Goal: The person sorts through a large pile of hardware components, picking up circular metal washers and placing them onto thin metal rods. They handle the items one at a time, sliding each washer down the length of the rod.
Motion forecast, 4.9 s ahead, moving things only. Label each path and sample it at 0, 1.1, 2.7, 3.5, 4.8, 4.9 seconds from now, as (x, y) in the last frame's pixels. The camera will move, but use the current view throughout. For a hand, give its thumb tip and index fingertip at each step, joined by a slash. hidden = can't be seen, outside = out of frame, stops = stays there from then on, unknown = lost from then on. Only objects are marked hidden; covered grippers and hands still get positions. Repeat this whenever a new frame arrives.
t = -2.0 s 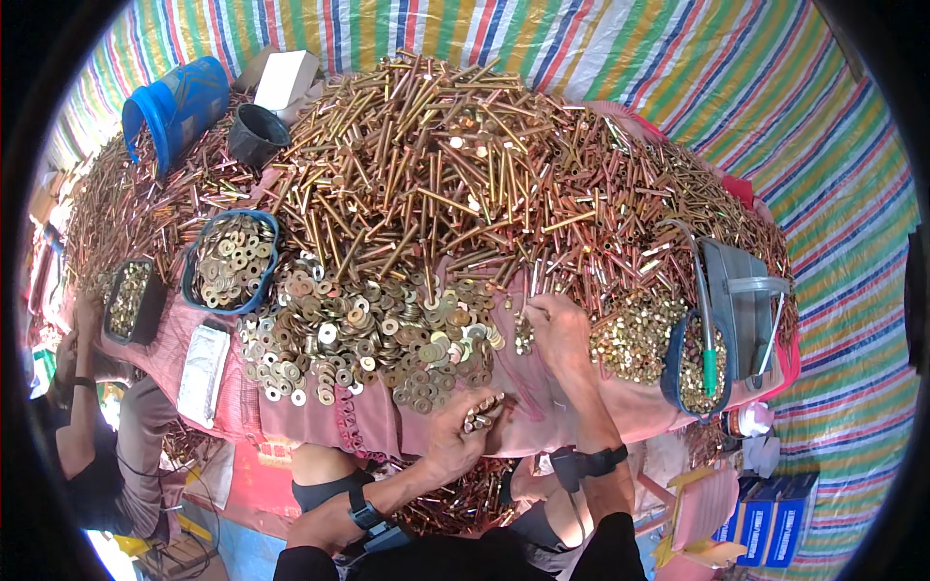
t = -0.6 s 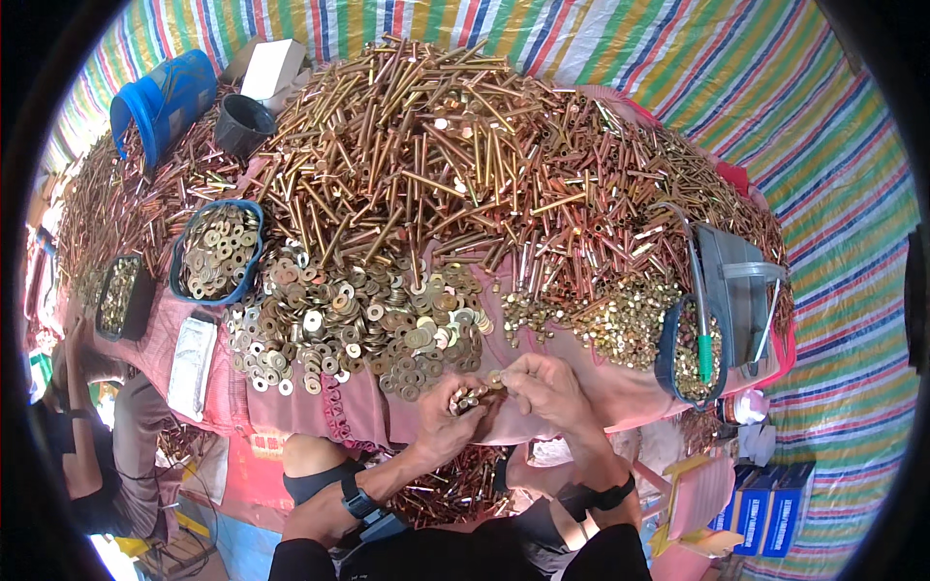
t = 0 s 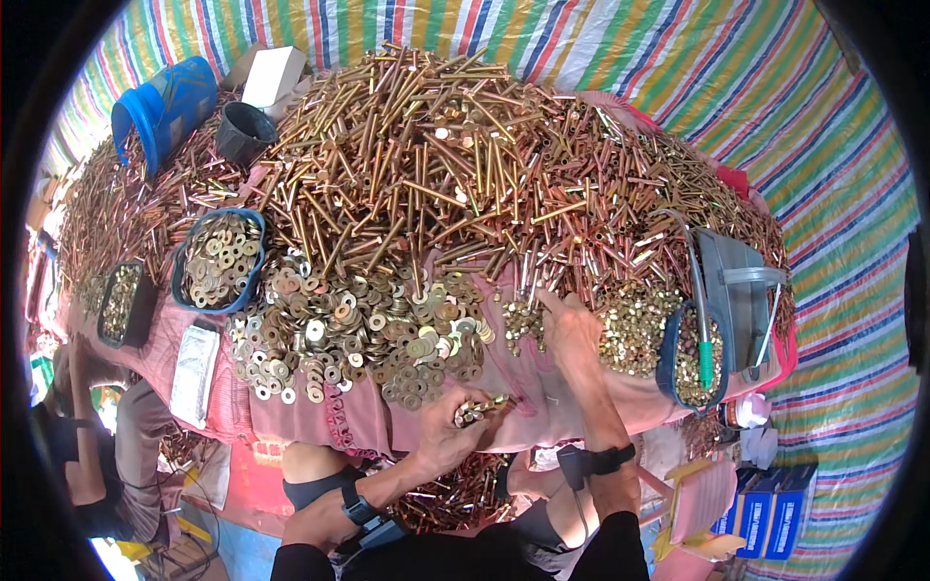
copper-colored metal sleeve: hidden (548, 364) (503, 392) hidden hidden hidden
right hand: (553, 317)/(543, 296) (539, 383)/(545, 369) (507, 391)/(508, 373) (520, 374)/(518, 367) (512, 395)/(506, 380) (512, 395)/(506, 382)

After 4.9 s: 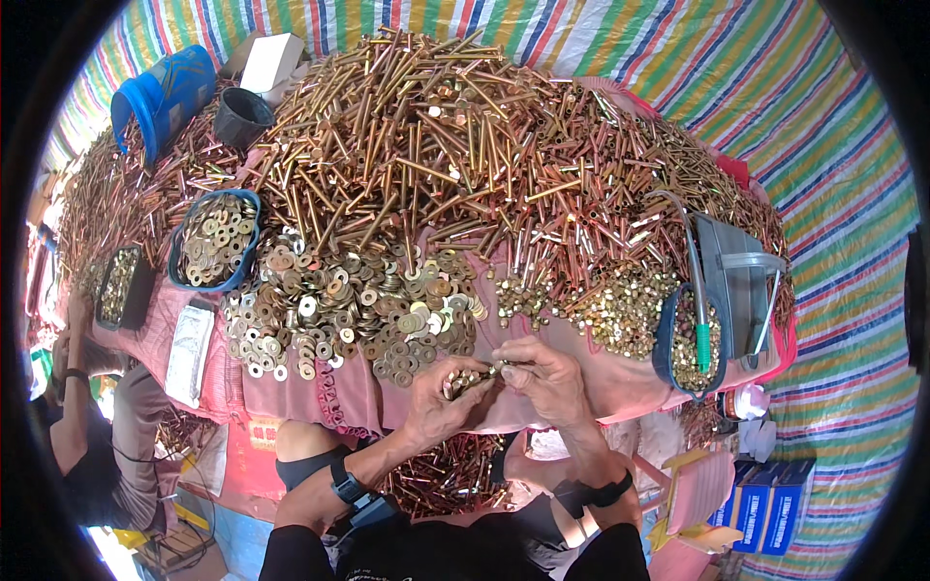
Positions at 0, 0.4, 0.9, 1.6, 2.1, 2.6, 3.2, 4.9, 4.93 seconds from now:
bunch of metal bolts: (462, 382) (463, 383) (462, 384) (463, 384) (463, 385) (464, 386) (429, 368) (446, 374) (446, 374)
left hand: (486, 387)/(483, 369) (485, 388)/(485, 370) (483, 392)/(487, 372) (480, 390)/(487, 371) (480, 395)/(487, 374) (477, 396)/(487, 375) (460, 363)/(454, 360) (469, 378)/(471, 355) (470, 378)/(471, 354)
right hand: (504, 372)/(498, 359) (504, 378)/(501, 370) (492, 385)/(499, 366) (485, 387)/(501, 367) (488, 392)/(500, 372) (483, 398)/(502, 374) (498, 388)/(504, 388) (560, 309)/(561, 295) (566, 307)/(567, 291)

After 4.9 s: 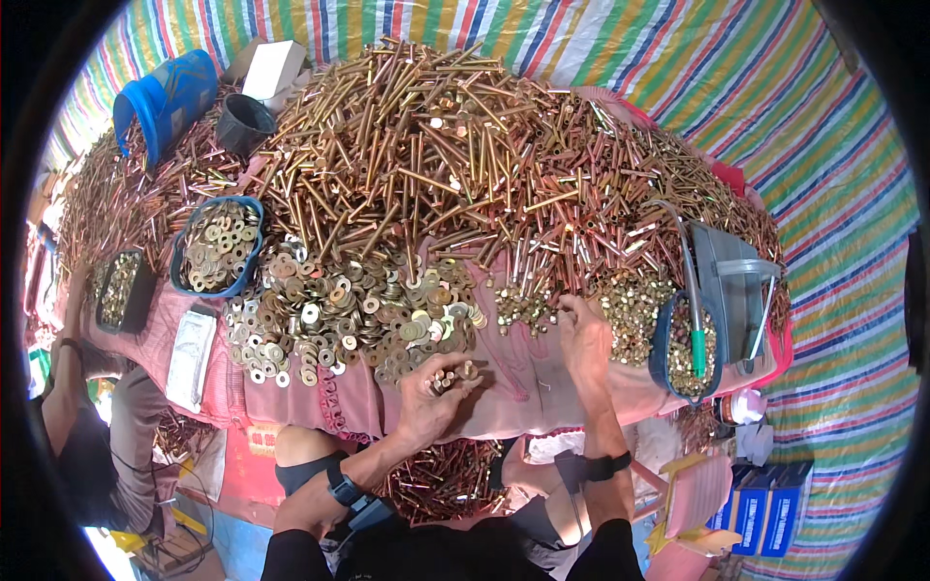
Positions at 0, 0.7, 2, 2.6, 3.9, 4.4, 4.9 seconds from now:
copper-colored metal sleeve: hidden (551, 311) (480, 374) hidden hidden hidden hidden
right hand: (563, 314)/(565, 299) (564, 306)/(565, 302) (485, 378)/(486, 364) (500, 333)/(512, 332) (494, 372)/(490, 351) (485, 373)/(484, 368) (479, 376)/(488, 363)

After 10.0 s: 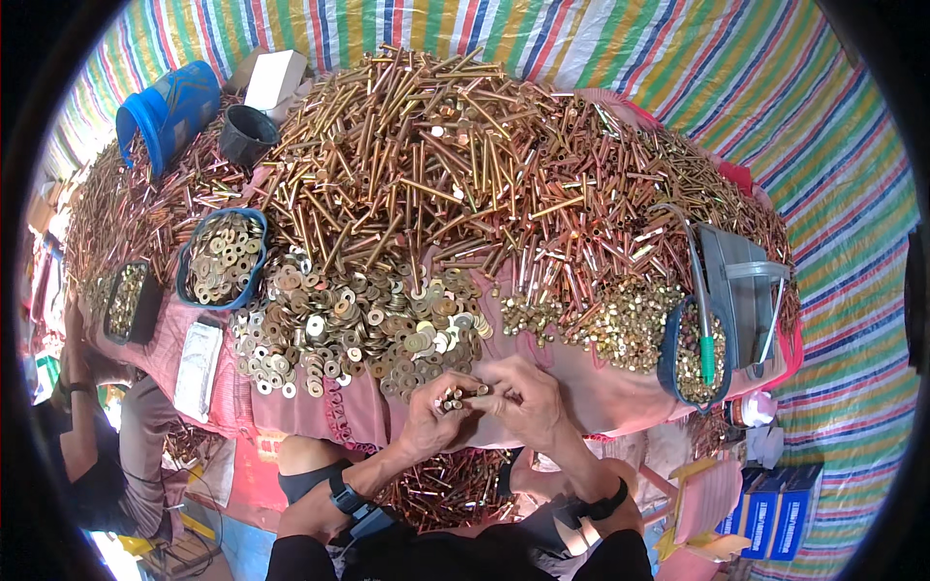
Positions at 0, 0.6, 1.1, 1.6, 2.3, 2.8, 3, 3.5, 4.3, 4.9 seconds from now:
round metal washer: hidden hidden hidden (478, 353) (482, 394) (483, 385) (478, 382) (481, 384) hidden hidden
left hand: (463, 405)/(473, 387) (462, 409)/(473, 393) (465, 404)/(473, 384) (471, 405)/(473, 391) (463, 411)/(479, 388) (477, 397)/(481, 384) (478, 391)/(477, 373) (483, 396)/(484, 380) (469, 408)/(480, 379) (474, 402)/(479, 386)
right hand: (475, 403)/(489, 385) (476, 411)/(481, 390) (490, 384)/(491, 380) (482, 352)/(489, 343) (492, 383)/(492, 395) (581, 328)/(588, 338) (583, 323)/(590, 316) (573, 326)/(579, 315) (485, 398)/(486, 376) (549, 341)/(554, 335)

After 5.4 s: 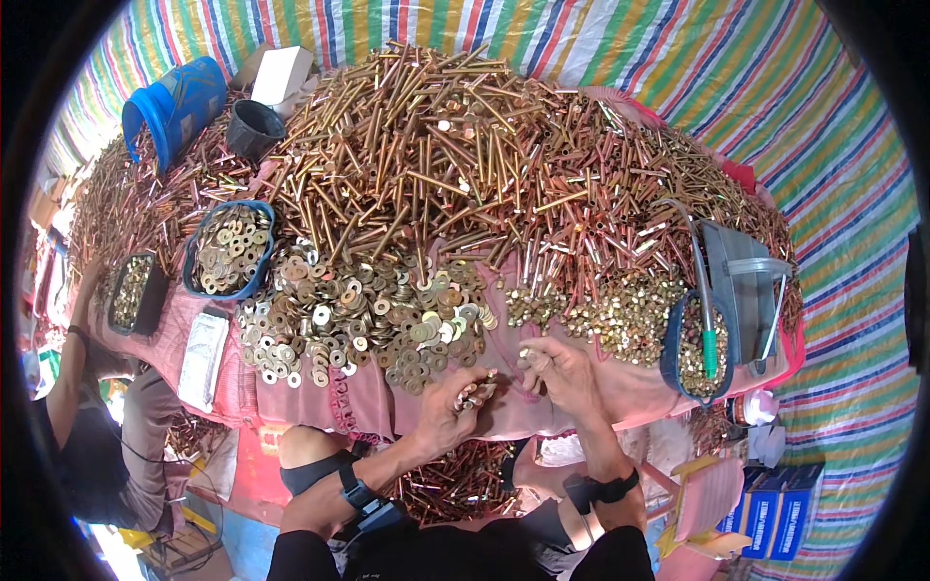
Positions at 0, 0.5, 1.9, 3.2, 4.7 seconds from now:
bunch of metal bolts: (474, 395) (471, 397) (467, 402) (447, 390) (465, 392)
small brass nut: (525, 353) (496, 374) (497, 381) hidden hidden
round metal washer: hidden hidden hidden (485, 350) (483, 372)
left hand: (474, 392)/(489, 373) (477, 393)/(492, 374) (476, 397)/(488, 380) (476, 386)/(482, 372) (476, 389)/(486, 351)
right hand: (530, 354)/(520, 348) (505, 377)/(500, 359) (490, 395)/(505, 378) (489, 353)/(494, 345) (579, 318)/(574, 303)

